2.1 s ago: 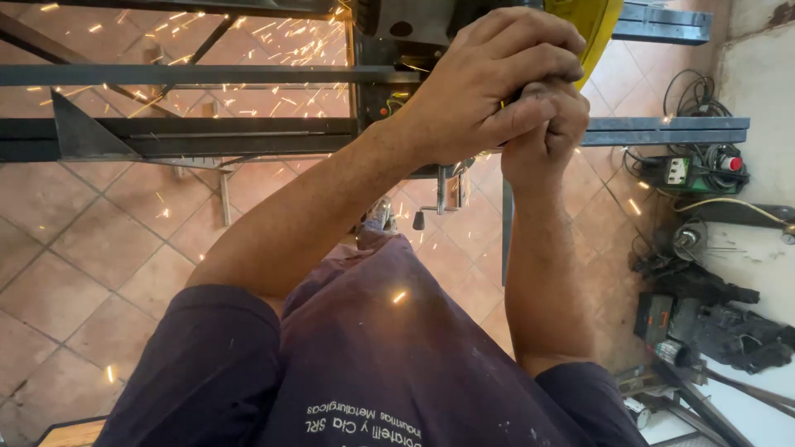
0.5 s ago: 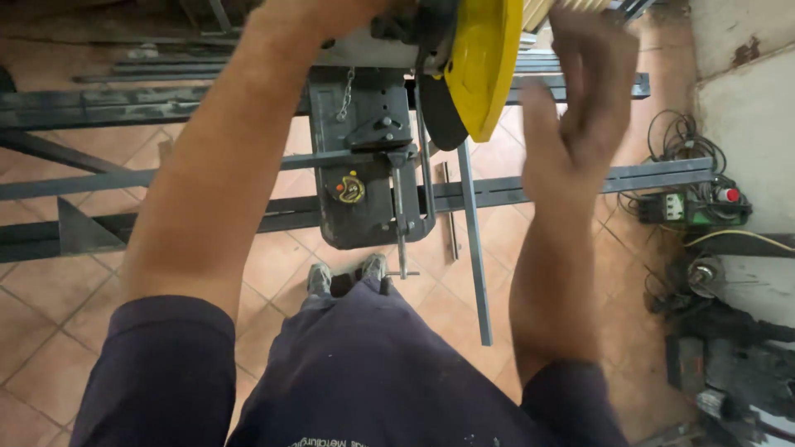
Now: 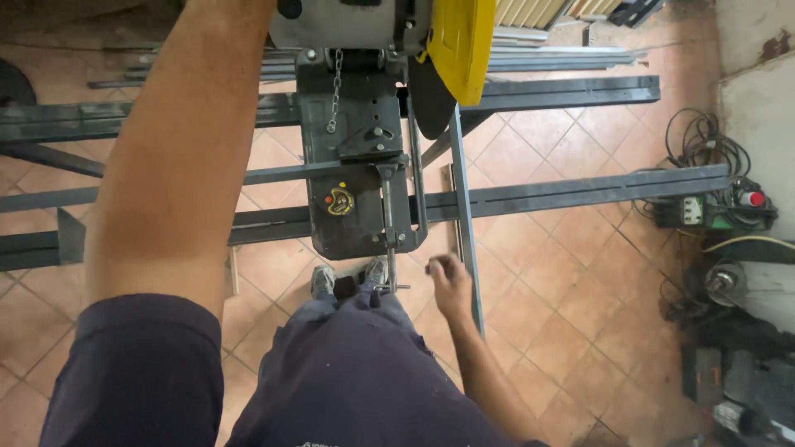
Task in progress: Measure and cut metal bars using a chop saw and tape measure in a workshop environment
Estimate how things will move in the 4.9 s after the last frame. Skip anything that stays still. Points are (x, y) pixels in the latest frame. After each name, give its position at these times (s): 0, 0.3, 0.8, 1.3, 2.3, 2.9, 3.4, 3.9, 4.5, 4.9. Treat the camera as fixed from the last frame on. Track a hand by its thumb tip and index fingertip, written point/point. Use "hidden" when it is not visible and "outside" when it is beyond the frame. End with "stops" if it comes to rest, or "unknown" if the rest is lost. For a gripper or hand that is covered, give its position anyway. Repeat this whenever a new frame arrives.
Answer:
long gray metal bar: (255, 176) (255, 176) (255, 176) (255, 176) (177, 173) (217, 185) (251, 300) (229, 329) (47, 284) (7, 214)
vise screw with crank handle: (393, 284) (401, 280) (400, 274) (403, 274) stops
right hand: (433, 263)/(431, 260) (391, 306)/(391, 289) (365, 272)/(370, 275) (422, 265)/(379, 276) (387, 295)/(385, 285) (409, 295)/(411, 290) (279, 325)/(275, 313) (291, 344)/(288, 342) (174, 329)/(171, 322) (126, 314)/(129, 313)

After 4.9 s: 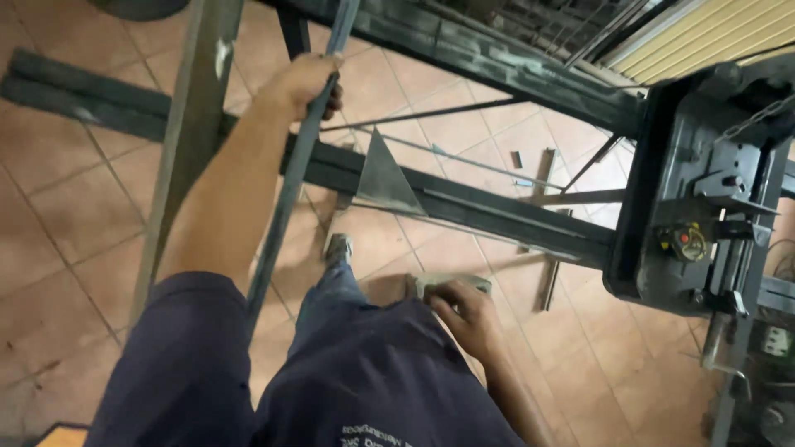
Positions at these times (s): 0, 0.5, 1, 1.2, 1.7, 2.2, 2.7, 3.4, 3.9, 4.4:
long gray metal bar: (311, 124) (332, 81) (271, 266) stops
short metal offcut: hidden hidden (315, 168) (315, 168) (315, 168) (313, 166) (311, 166) (308, 179) (332, 238) hidden
left hand: (339, 58)/(338, 77) (345, 90)/(332, 72) (366, 290)/(366, 285) (352, 263)/(347, 258) (315, 217)/(309, 212) (321, 177)/(318, 170) (329, 175)/(328, 169) (313, 185)/(313, 179) (328, 242)/(328, 240) (444, 314)/(446, 317)
right hand: (433, 299)/(427, 297) (427, 316)/(423, 309) (397, 336)/(392, 333) (370, 321)/(371, 317) (336, 279)/(335, 276) (335, 270)/(335, 275) (356, 285)/(353, 286) (337, 272)/(335, 274) (347, 247)/(338, 246) unknown

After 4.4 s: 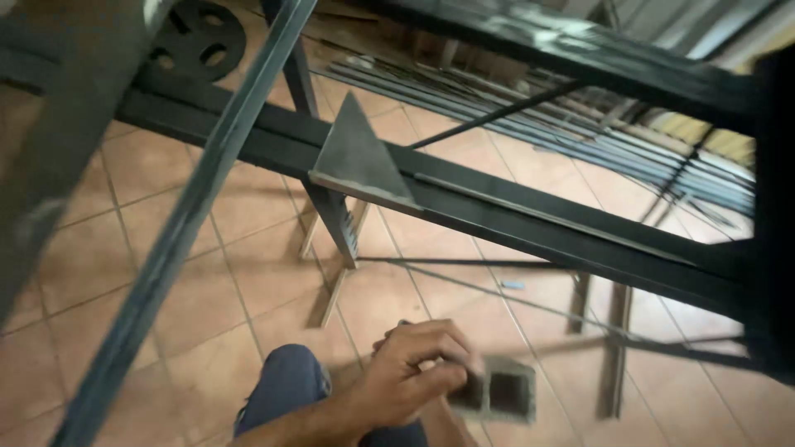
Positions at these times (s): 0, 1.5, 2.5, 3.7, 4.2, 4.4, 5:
long gray metal bar: (199, 192) (199, 192) (199, 192) (199, 192) outside (257, 23) (275, 152)
short metal offcut: hidden (401, 359) (487, 169) (713, 217) (634, 149) (623, 139) (557, 280)
thin pointed metal file: (553, 220) (553, 220) (495, 135) (731, 183) (655, 122) (641, 112) (571, 266)
triangular metal plate: (358, 159) (358, 159) (358, 159) (597, 71) (594, 81) stops
left hand: (469, 369)/(472, 376) (436, 411)/(449, 368) (501, 182)/(473, 179) (587, 27)/(571, 17) outside outside/(225, 3) (258, 116)/(225, 105)

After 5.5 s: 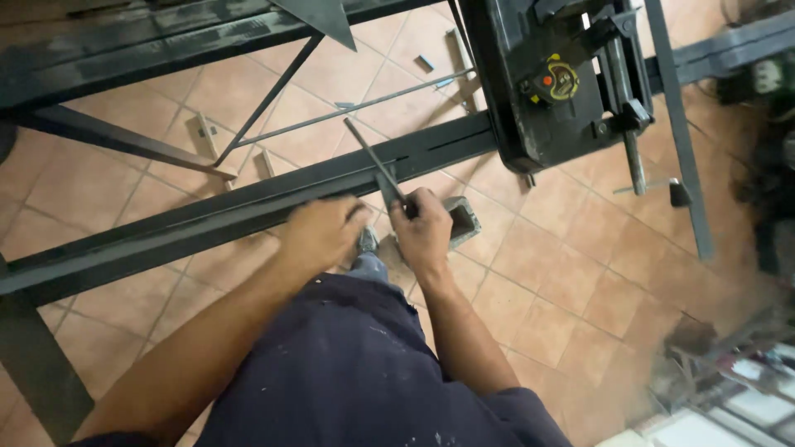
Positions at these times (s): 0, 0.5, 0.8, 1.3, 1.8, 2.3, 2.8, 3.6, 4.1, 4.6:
thin pointed metal file: (379, 168) (450, 240) (548, 230) (519, 235) (521, 239) (462, 251) (444, 250) (451, 247) (444, 253) (488, 263)
left hand: (369, 210)/(363, 212) (387, 199)/(397, 217) (390, 200)/(401, 217) (397, 197)/(412, 212) (396, 195)/(411, 210) (394, 196)/(405, 213) (394, 194)/(409, 208) (398, 195)/(409, 210) (396, 193)/(409, 210) (400, 192)/(416, 217)
right hand: (397, 202)/(407, 204) (447, 209)/(436, 204) (533, 216)/(496, 218) (490, 218)/(487, 213) (490, 216)/(480, 211) (432, 250)/(436, 249) (405, 229)/(417, 241) (410, 223)/(422, 237) (405, 225)/(413, 238) (455, 241)/(446, 258)

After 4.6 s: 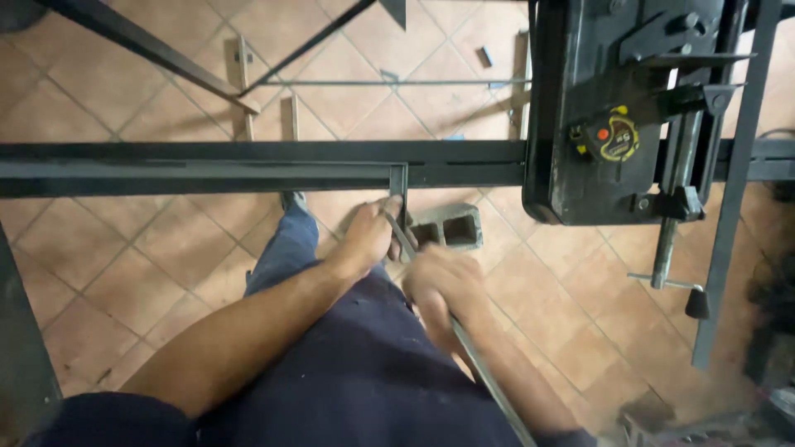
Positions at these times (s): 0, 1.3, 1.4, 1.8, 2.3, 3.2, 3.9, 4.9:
long gray metal bar: (199, 171) (136, 170) (195, 168) (325, 171) (403, 169) (280, 186) stops
short metal offcut: (399, 190) (294, 299) (301, 303) (365, 316) (428, 252) (110, 208) (89, 197) (68, 194)
thin pointed metal file: (456, 325) (285, 288) (300, 289) (380, 297) (452, 223) (134, 151) (147, 157) (9, 172)
left hand: (401, 198)/(409, 228) (119, 165)/(106, 171) (165, 174)/(148, 176) (399, 175)/(376, 168) (460, 166)/(452, 154) (115, 229)/(143, 239) (97, 214)/(117, 211) (72, 206)/(95, 215)
right hand: (427, 292)/(416, 298) (280, 314)/(293, 328) (286, 318)/(299, 329) (351, 318)/(365, 329) (416, 256)/(420, 250) (160, 161)/(172, 147) (163, 180)/(169, 168) outside/(22, 151)

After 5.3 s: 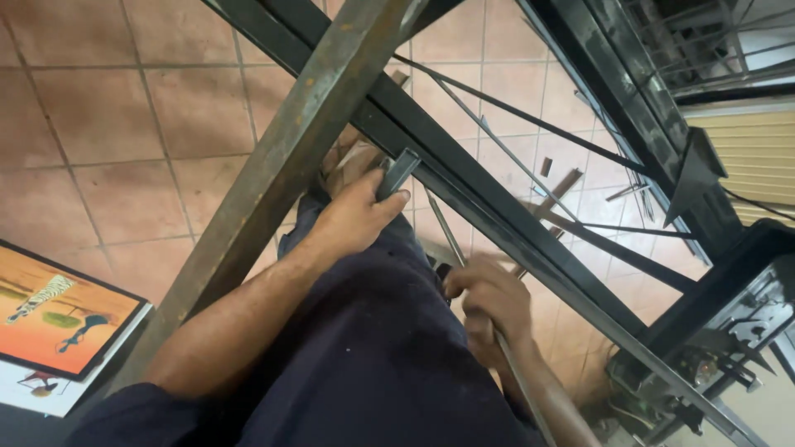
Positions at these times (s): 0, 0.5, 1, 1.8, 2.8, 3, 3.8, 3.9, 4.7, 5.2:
long gray metal bar: (609, 325) (609, 325) (609, 325) (609, 325) (609, 325) (609, 325) (609, 325) (609, 325) (609, 325) (645, 360)
short metal offcut: (397, 175) (397, 177) (397, 174) (397, 179) (398, 178) (396, 179) (399, 179) (399, 170) (503, 315) (603, 405)
thin pointed metal file: (491, 319) (477, 321) (493, 321) (492, 315) (486, 324) (500, 343) (486, 332) (479, 326) (550, 320) (623, 421)
left hand: (405, 199)/(391, 195) (407, 199)/(388, 201) (407, 196)/(385, 199) (406, 190)/(388, 204) (405, 185)/(389, 198) (402, 186)/(386, 202) (405, 185)/(387, 202) (405, 185)/(387, 201) (487, 338)/(484, 298) (604, 418)/(642, 362)
right hand: (465, 333)/(460, 322) (454, 308)/(445, 304) (477, 303)/(458, 306) (478, 299)/(460, 304) (460, 305)/(452, 313) (472, 310)/(459, 319) (458, 304)/(452, 312) (450, 304)/(447, 310) (516, 316)/(506, 304) (614, 400)/(599, 392)

